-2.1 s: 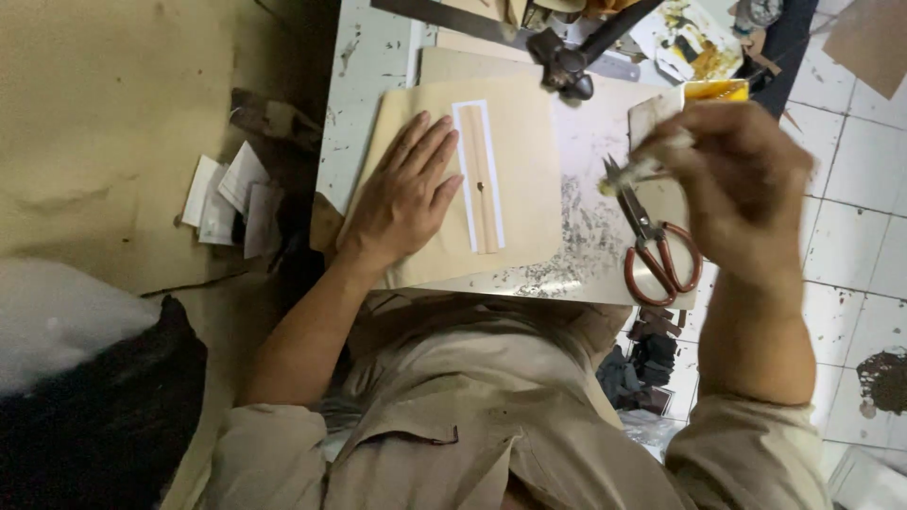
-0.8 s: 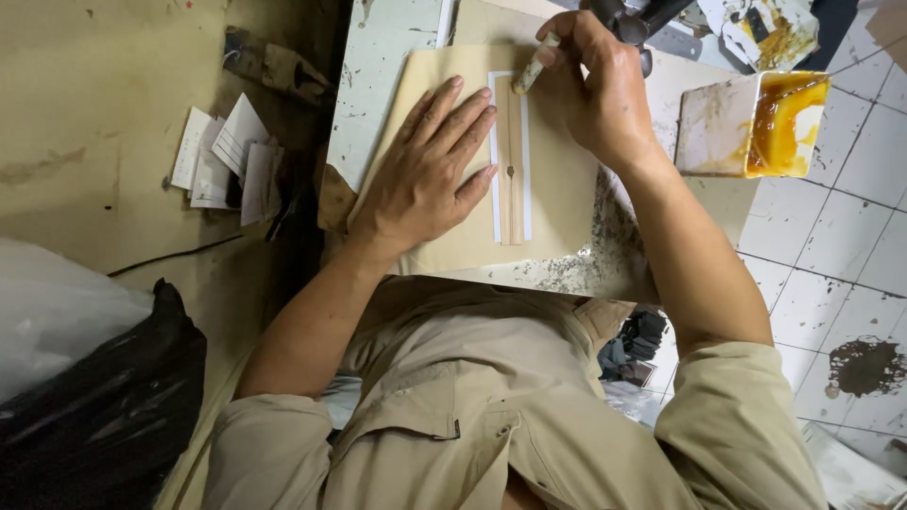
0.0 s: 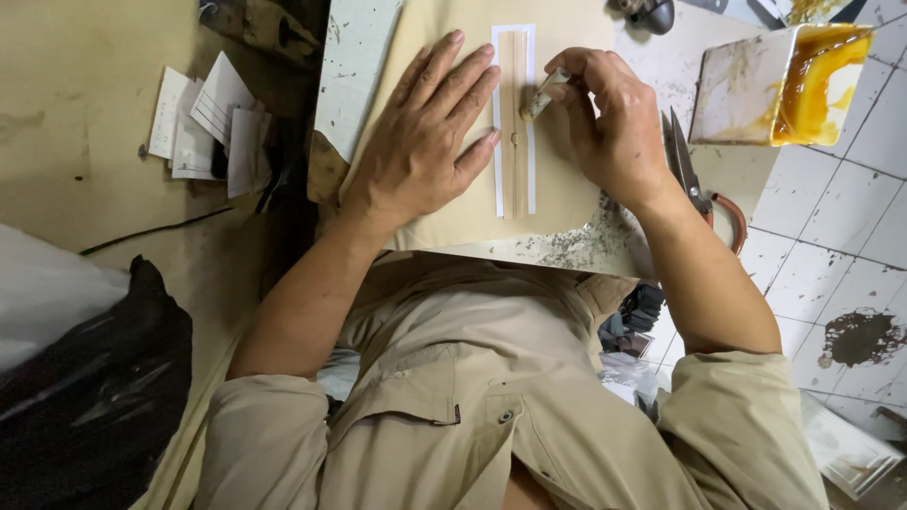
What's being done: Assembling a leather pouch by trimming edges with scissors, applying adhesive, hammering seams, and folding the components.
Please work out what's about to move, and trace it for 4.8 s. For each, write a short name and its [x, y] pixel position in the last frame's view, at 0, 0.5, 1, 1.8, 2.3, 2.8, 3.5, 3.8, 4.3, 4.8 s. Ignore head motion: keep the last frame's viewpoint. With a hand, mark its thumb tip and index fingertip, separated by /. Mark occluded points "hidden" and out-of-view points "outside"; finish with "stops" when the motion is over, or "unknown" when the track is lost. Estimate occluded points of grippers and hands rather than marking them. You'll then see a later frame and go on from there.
white glue brush: [543, 96] [541, 134] [537, 180] [815, 187] [849, 83] [865, 84] [520, 8] [508, 6] [504, 79] [501, 145]
left hand: [500, 137]/[499, 65] [502, 137]/[498, 66] [502, 136]/[499, 67] [501, 133]/[496, 57] [498, 123]/[498, 44] [485, 96]/[485, 19] [484, 98]/[471, 15] [482, 98]/[463, 13] [482, 97]/[459, 17] [481, 103]/[459, 30]
right hand: [556, 82]/[556, 74] [554, 126]/[555, 115] [547, 181]/[541, 165] [861, 204]/[863, 193] [870, 84]/[867, 69] [900, 71]/[893, 59] outside outside [510, 63]/[513, 60] [514, 136]/[504, 130]

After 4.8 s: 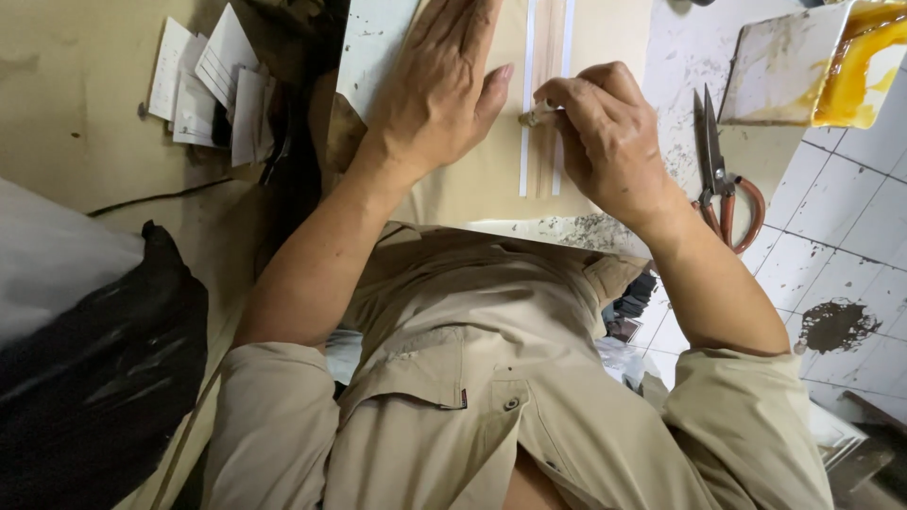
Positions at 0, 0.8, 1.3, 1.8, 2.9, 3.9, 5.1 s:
white glue brush: [540, 113] [529, 201] outside hidden hidden hidden hidden
beige panel with zipper: [522, 106] [522, 106] [522, 106] [522, 106] [606, 171] [651, 119] [725, 153]
left hand: [514, 70]/outside [513, 69]/outside [516, 44]/outside [410, 44]/outside outside outside outside
right hand: [555, 103]/[545, 96] [552, 207]/[531, 189] outside [858, 52]/[888, 58] [791, 86]/[723, 66] [668, 150]/[736, 109] [689, 203]/[706, 177]

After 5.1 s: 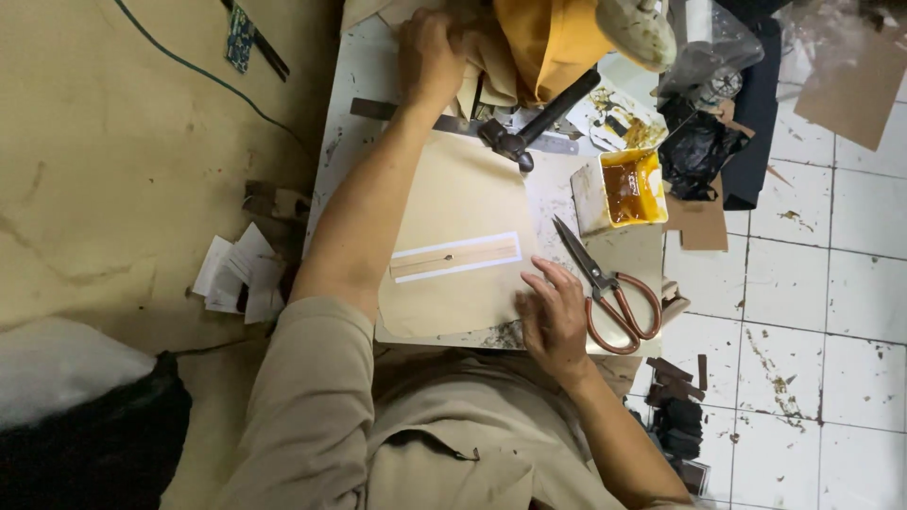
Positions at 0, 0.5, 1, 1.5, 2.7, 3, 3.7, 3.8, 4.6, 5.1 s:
plain beige lining piece: [479, 60] [467, 182] [442, 356] [451, 426] [467, 315] [464, 312] [494, 332] [511, 338] [471, 344] [448, 299]
left hand: [461, 36]/[452, 29] [488, 147]/[498, 145] [423, 328]/[387, 294] [480, 432]/[475, 405] [397, 298]/[405, 308] [394, 300]/[398, 305] [512, 350]/[477, 280] [468, 373]/[469, 331] [432, 354]/[431, 355] [396, 281]/[389, 289]
right hand: [523, 297]/[525, 277] [537, 258]/[570, 204] [508, 319]/[533, 316] [508, 445]/[486, 362] [537, 282]/[541, 295] [530, 277]/[534, 289] [503, 314]/[501, 313] [562, 304]/[578, 318] [515, 308]/[514, 315] [508, 258]/[512, 279]

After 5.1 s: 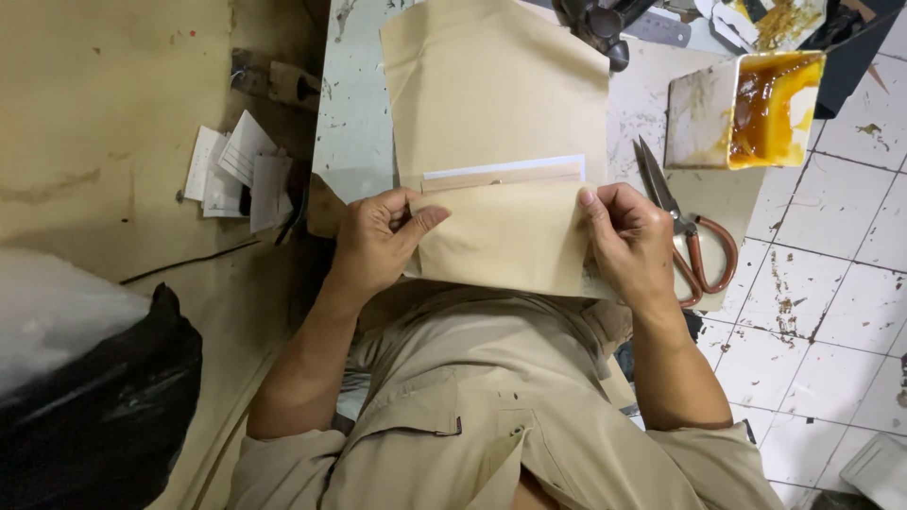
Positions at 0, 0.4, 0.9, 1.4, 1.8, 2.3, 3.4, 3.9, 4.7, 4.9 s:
plain beige lining piece: [503, 237] [504, 227] [503, 229] [504, 229] [504, 229] [503, 227] [504, 229] [487, 233] [475, 231] [478, 229]
left hand: [440, 209]/[430, 217] [441, 187]/[427, 199] [439, 186]/[426, 202] [441, 183]/[426, 201] [438, 178]/[424, 196] [441, 180]/[425, 199] [438, 180]/[421, 197] [438, 179]/[422, 195] [411, 203]/[413, 190] [439, 211]/[438, 181]
right hand: [587, 190]/[586, 217] [587, 161]/[593, 178] [585, 166]/[594, 181] [586, 164]/[594, 181] [585, 158]/[593, 174] [584, 158]/[593, 176] [580, 156]/[599, 156] [492, 195]/[464, 171] [486, 208]/[461, 171] [486, 207]/[459, 171]

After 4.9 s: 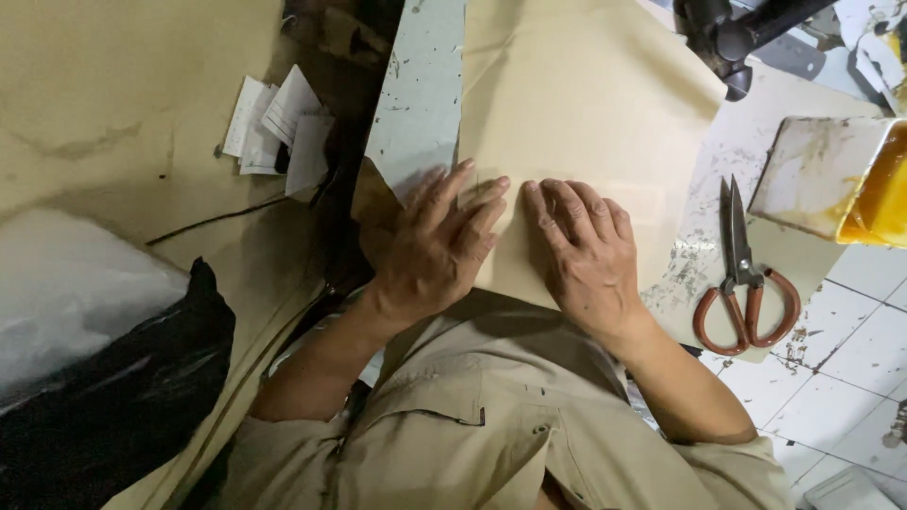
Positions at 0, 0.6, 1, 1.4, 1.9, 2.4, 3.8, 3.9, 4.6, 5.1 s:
plain beige lining piece: [527, 241] [556, 245] [555, 240] [554, 245] [552, 244] [555, 239] [625, 119] [623, 120] [586, 136] [590, 106]
left hand: [500, 231]/[506, 200] [557, 241]/[565, 200] [534, 243]/[535, 194] [566, 254]/[577, 208] [482, 250]/[474, 198] [508, 322]/[486, 279] [536, 79]/[541, 51] [529, 80]/[511, 121] [538, 186]/[515, 103] [535, 152]/[467, 44]
right hand: [548, 230]/[527, 188] [608, 229]/[594, 193] [700, 231]/[672, 200] [595, 230]/[575, 197] [686, 237]/[676, 210] [593, 361]/[605, 349] [759, 147]/[809, 124] [753, 157]/[799, 137] [694, 195]/[699, 187] [738, 155]/[741, 166]

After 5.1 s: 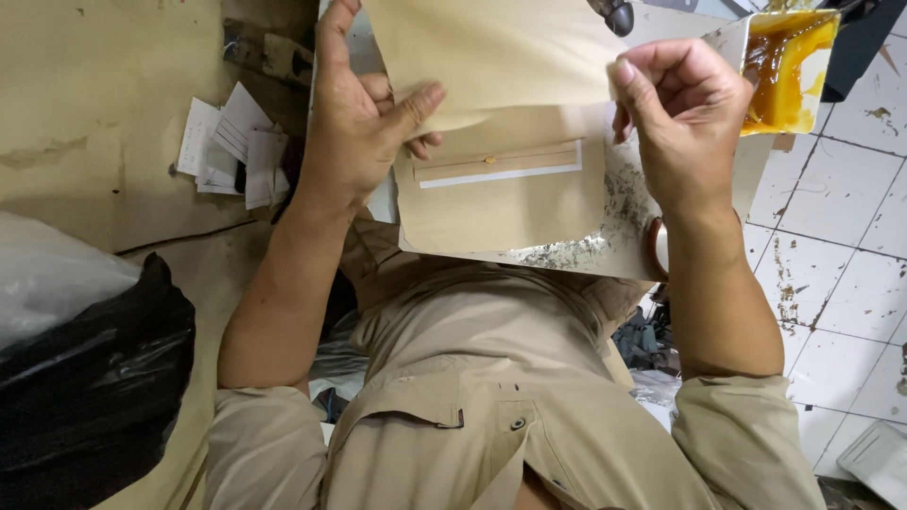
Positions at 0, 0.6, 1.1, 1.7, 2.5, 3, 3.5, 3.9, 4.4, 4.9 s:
plain beige lining piece: [493, 57] [495, 101] [501, 101] [505, 107] [500, 105] [499, 103] [502, 105] [504, 110] [501, 108] [483, 110]
left hand: [441, 90]/[364, 7] [445, 144]/[398, 121] [437, 166]/[430, 136] [429, 178]/[426, 145] [429, 175]/[428, 144] [428, 172]/[426, 143] [429, 177]/[425, 143] [438, 179]/[423, 137] [437, 179]/[417, 130] [438, 170]/[373, 112]
right hand: [615, 61]/[622, 72] [579, 147]/[585, 131] [578, 148]/[583, 138] [580, 159]/[583, 152] [581, 152]/[581, 148] [582, 155]/[582, 149] [576, 158]/[579, 151] [579, 158]/[577, 156] [583, 158]/[577, 150] [593, 176]/[569, 161]

